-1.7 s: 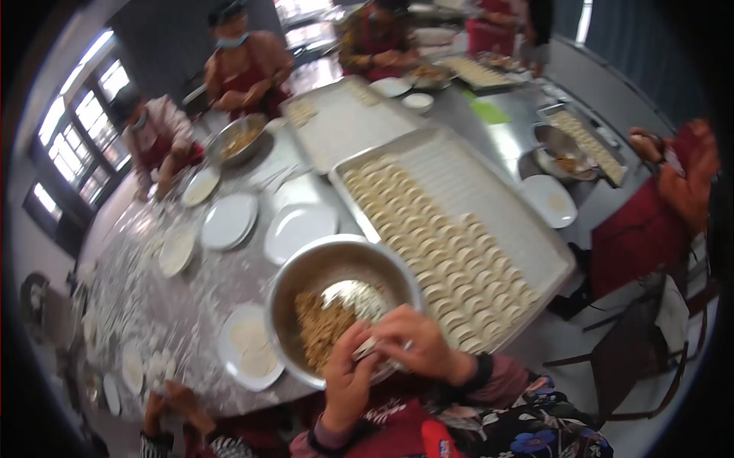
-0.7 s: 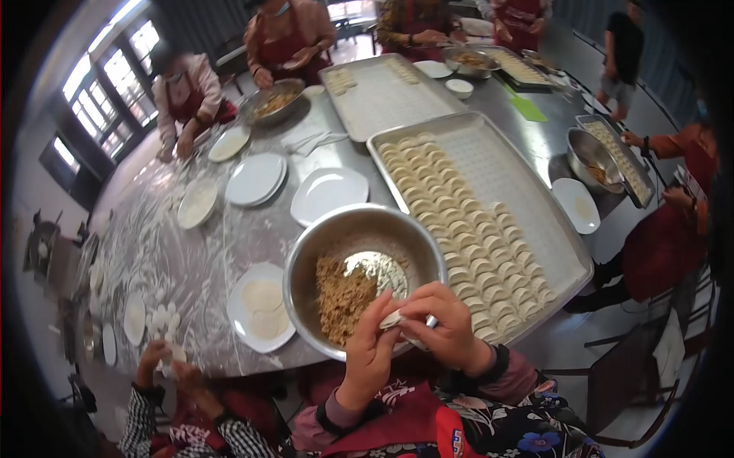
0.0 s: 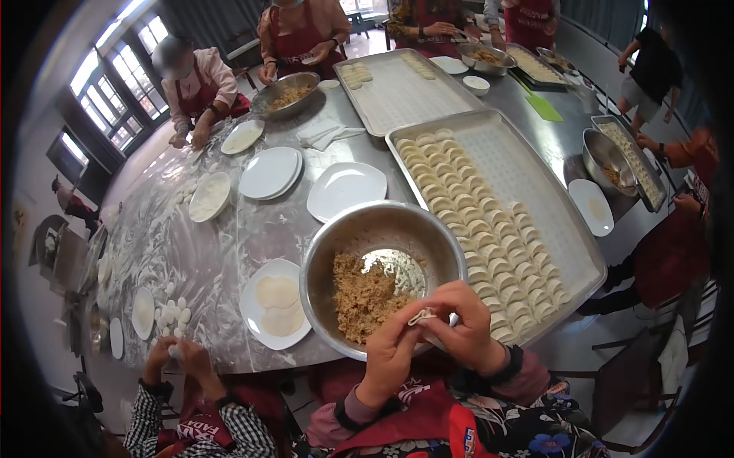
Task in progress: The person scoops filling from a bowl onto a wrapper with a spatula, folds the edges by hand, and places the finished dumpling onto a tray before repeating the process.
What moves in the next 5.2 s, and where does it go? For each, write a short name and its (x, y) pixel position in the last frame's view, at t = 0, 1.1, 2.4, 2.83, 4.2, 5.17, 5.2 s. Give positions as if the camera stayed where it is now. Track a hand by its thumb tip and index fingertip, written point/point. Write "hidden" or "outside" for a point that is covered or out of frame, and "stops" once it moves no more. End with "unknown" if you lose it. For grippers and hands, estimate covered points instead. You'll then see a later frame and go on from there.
left hand: (416, 328)/(420, 302) (420, 336)/(405, 294) (442, 324)/(444, 301) (446, 323)/(466, 298) (428, 312)/(463, 298) (454, 324)/(484, 310) (456, 324)/(485, 311)
right hand: (426, 317)/(430, 307) (418, 336)/(410, 329) (442, 323)/(427, 311) (461, 316)/(455, 296) (460, 319)/(452, 298) (471, 336)/(454, 333) (470, 338)/(454, 335)

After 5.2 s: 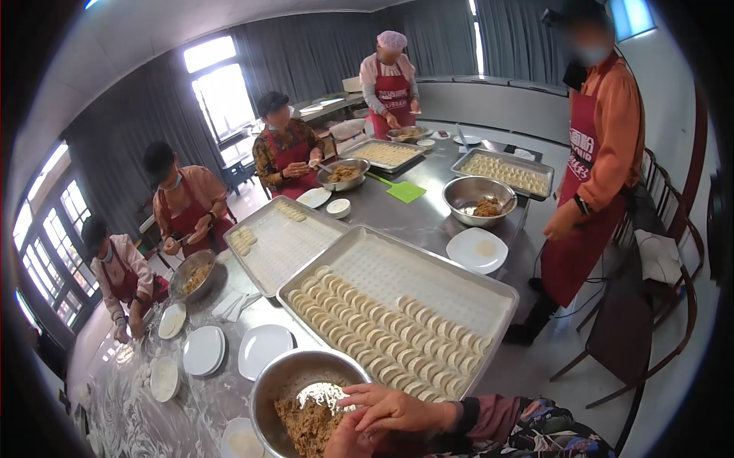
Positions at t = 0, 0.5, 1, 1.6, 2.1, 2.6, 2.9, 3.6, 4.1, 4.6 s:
white folded dumpling: hidden hidden hidden hidden hidden hidden (379, 445) (367, 429) (393, 285) (393, 292)
left hand: (345, 423)/(368, 405) (347, 418)/(370, 407) (351, 415)/(370, 401) (341, 425)/(371, 409) (351, 439)/(384, 421) (352, 450)/(381, 425) (338, 454)/(364, 426) (347, 428)/(361, 407) (250, 455)/(262, 436) (246, 457)/(255, 440)
right hand: (370, 427)/(358, 429) (372, 432)/(369, 429) (374, 437)/(373, 427) (371, 424)/(362, 422) (388, 423)/(377, 419) (394, 430)/(372, 423) (383, 435)/(366, 423) (382, 427)/(362, 418) (394, 284)/(391, 281) (394, 290)/(392, 286)

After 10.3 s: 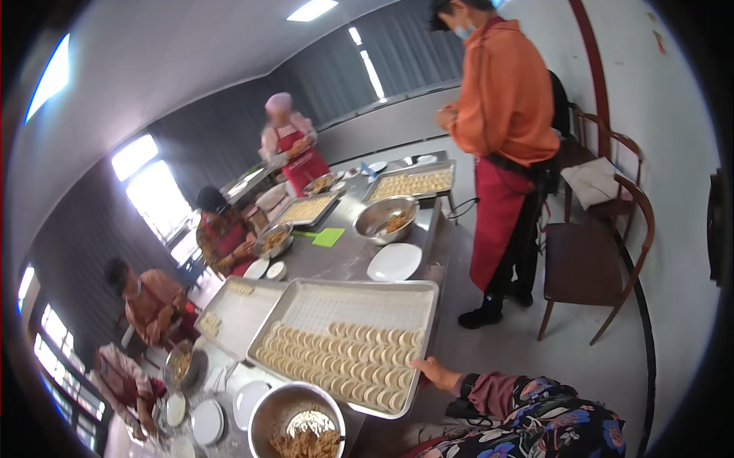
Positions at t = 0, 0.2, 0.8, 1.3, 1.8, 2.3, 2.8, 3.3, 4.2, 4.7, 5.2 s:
metal filling spatula: (339, 439) (339, 439) (339, 439) (339, 439) (339, 439) (339, 439) (339, 439) (339, 439) (339, 439) (325, 443) (312, 416)

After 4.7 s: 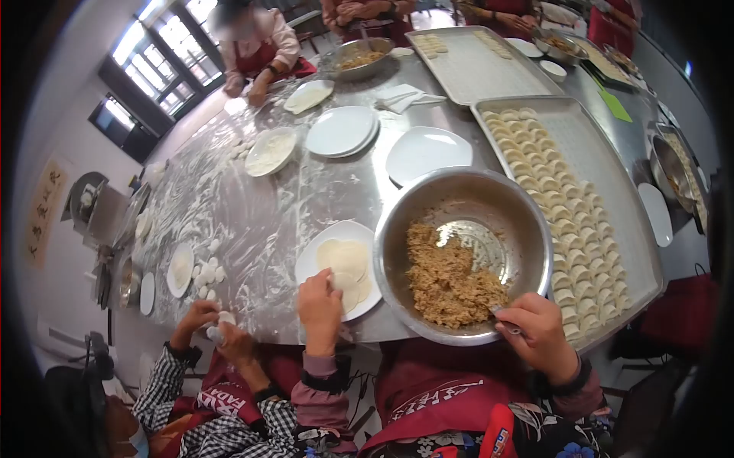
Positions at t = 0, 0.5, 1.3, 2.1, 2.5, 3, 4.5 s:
metal filling spatula: (505, 319) (529, 272) (511, 274) (528, 269) (476, 310) (458, 304) (505, 281)
round dumpling wrapper: (342, 291) (340, 284) (319, 296) (420, 281) (452, 288) (418, 287) (385, 310)
left hand: (338, 293)/(332, 274) (331, 288)/(326, 282) (311, 296)/(307, 293) (377, 292)/(403, 262) (395, 301)/(445, 264) (367, 297)/(408, 263) (343, 321)/(372, 291)
right hand: (506, 325)/(505, 315) (546, 275)/(545, 267) (529, 267)/(521, 266) (566, 280)/(557, 269) (504, 354)/(495, 346) (509, 339)/(501, 324) (521, 281)/(511, 275)

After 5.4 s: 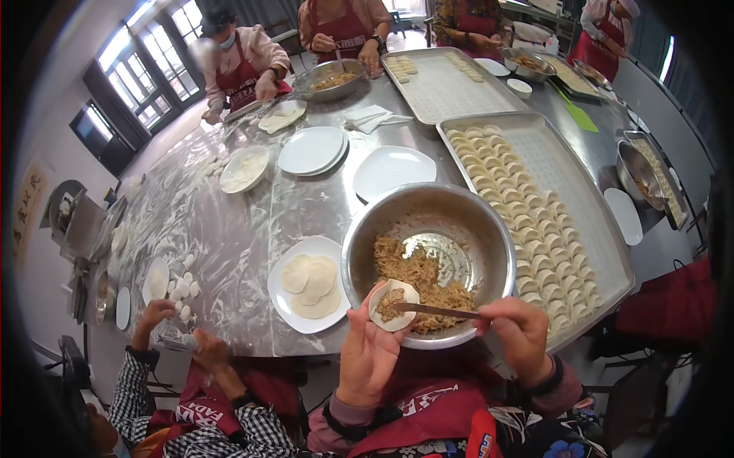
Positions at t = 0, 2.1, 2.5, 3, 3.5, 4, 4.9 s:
metal filling spatula: (438, 310) hidden hidden hidden (496, 337) hidden hidden
round dumpling wrapper: (393, 305) hidden hidden hidden (464, 332) (468, 326) (475, 338)

